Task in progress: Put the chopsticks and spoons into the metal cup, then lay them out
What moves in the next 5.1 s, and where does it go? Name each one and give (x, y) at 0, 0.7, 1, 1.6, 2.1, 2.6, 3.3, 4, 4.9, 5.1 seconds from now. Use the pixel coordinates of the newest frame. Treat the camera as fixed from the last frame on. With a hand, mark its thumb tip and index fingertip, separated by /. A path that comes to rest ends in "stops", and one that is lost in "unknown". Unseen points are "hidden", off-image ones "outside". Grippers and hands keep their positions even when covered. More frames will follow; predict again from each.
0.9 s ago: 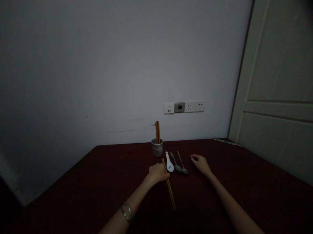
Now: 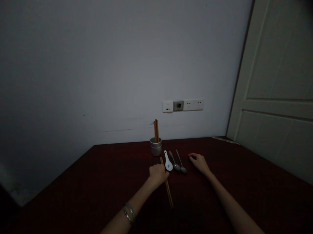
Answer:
pair of wooden chopsticks: (166, 181) (165, 181) (163, 173) (167, 161) (170, 159) (167, 159) (158, 161) stops
left hand: (166, 172)/(163, 172) (166, 171)/(162, 170) (164, 162)/(161, 164) (168, 153)/(166, 152) (172, 155)/(168, 152) (167, 151)/(166, 152) (160, 155)/(161, 158) stops
right hand: (190, 157)/(187, 156) (190, 157)/(187, 157) (191, 155)/(188, 154) (171, 137)/(168, 137) (170, 139)/(171, 138) (165, 141)/(165, 139) (155, 142)/(156, 136) (156, 144)/(155, 133) stops

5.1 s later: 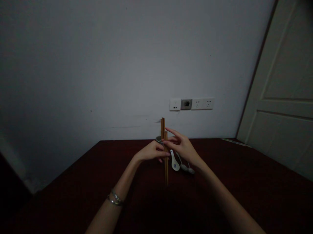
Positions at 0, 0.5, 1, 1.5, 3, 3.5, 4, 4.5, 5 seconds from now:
pair of wooden chopsticks: (166, 160) (167, 160) (167, 162) (171, 126) (166, 131) stops
left hand: (170, 156)/(170, 159) (172, 157)/(171, 160) (170, 159)/(170, 160) (150, 144)/(151, 150) (150, 150)/(151, 155) stops
right hand: (166, 142)/(164, 129) (166, 141)/(165, 141) (167, 141)/(166, 142) (171, 109)/(172, 110) (165, 119)/(166, 120) (165, 122)/(166, 123) (165, 123)/(165, 123) (164, 123)/(165, 124) (165, 126)/(167, 125)

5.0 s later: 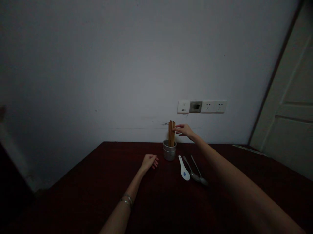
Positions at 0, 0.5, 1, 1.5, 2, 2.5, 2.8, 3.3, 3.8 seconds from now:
left hand: (157, 155)/(158, 160) (156, 156)/(158, 161) (156, 156)/(158, 161) (156, 156)/(158, 161) (160, 159)/(160, 164) (180, 163)/(179, 165) (183, 162)/(181, 165) (183, 161)/(182, 167) (188, 159)/(185, 164)
right hand: (173, 129)/(175, 128) (197, 147)/(196, 148) (205, 160)/(202, 159) stops

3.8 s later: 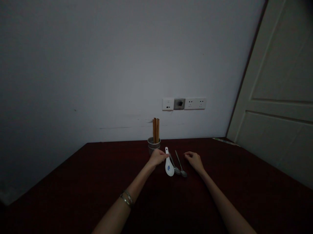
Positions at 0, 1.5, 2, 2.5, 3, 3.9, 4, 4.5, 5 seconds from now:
white ceramic spoon: (169, 164) (152, 141) (165, 145) (163, 155) (160, 136) (152, 138) stops
left hand: (169, 154)/(167, 160) (149, 136)/(149, 139) (160, 151)/(160, 152) (165, 157)/(162, 160) (142, 146)/(143, 153) (143, 152)/(144, 157) stops
right hand: (186, 155)/(184, 155) (158, 150)/(158, 154) (173, 139)/(170, 141) (166, 146)/(164, 146) (163, 128)/(163, 129) (151, 132)/(154, 133) (151, 133)/(154, 133) (151, 136)/(154, 136) (151, 137)/(154, 137)

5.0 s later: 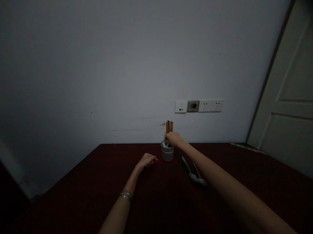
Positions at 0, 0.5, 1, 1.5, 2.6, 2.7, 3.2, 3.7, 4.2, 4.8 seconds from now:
left hand: (156, 157)/(157, 161) (156, 157)/(157, 161) (156, 157)/(157, 161) (156, 157)/(157, 161) (156, 156)/(156, 160) (156, 156)/(156, 160) (150, 143)/(150, 148) (189, 158)/(190, 162) (188, 167)/(193, 166) (191, 168)/(191, 171)
right hand: (165, 140)/(168, 140) (166, 140)/(168, 140) (166, 140)/(168, 140) (167, 140)/(168, 140) (207, 160)/(205, 162) stops

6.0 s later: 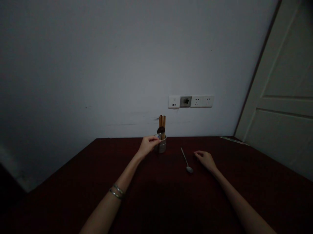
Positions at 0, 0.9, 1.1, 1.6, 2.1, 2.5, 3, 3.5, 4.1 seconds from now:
metal spoon: (160, 138) (160, 138) (161, 140) (163, 141) (163, 140) (163, 140) (162, 137) (166, 125) (163, 134)
left hand: (161, 140)/(160, 141) (162, 138)/(160, 140) (163, 139)/(161, 141) (165, 140)/(164, 142) (165, 140)/(164, 142) (164, 140)/(164, 143) (159, 139)/(160, 141) (138, 142)/(139, 145) (139, 143)/(140, 146)
right hand: (195, 153)/(193, 154) (168, 144)/(166, 145) (164, 145)/(162, 147) (163, 148)/(161, 150) (168, 141)/(166, 141) (163, 137)/(163, 138) (162, 134)/(161, 135) (166, 122)/(166, 123) (163, 132)/(162, 133)

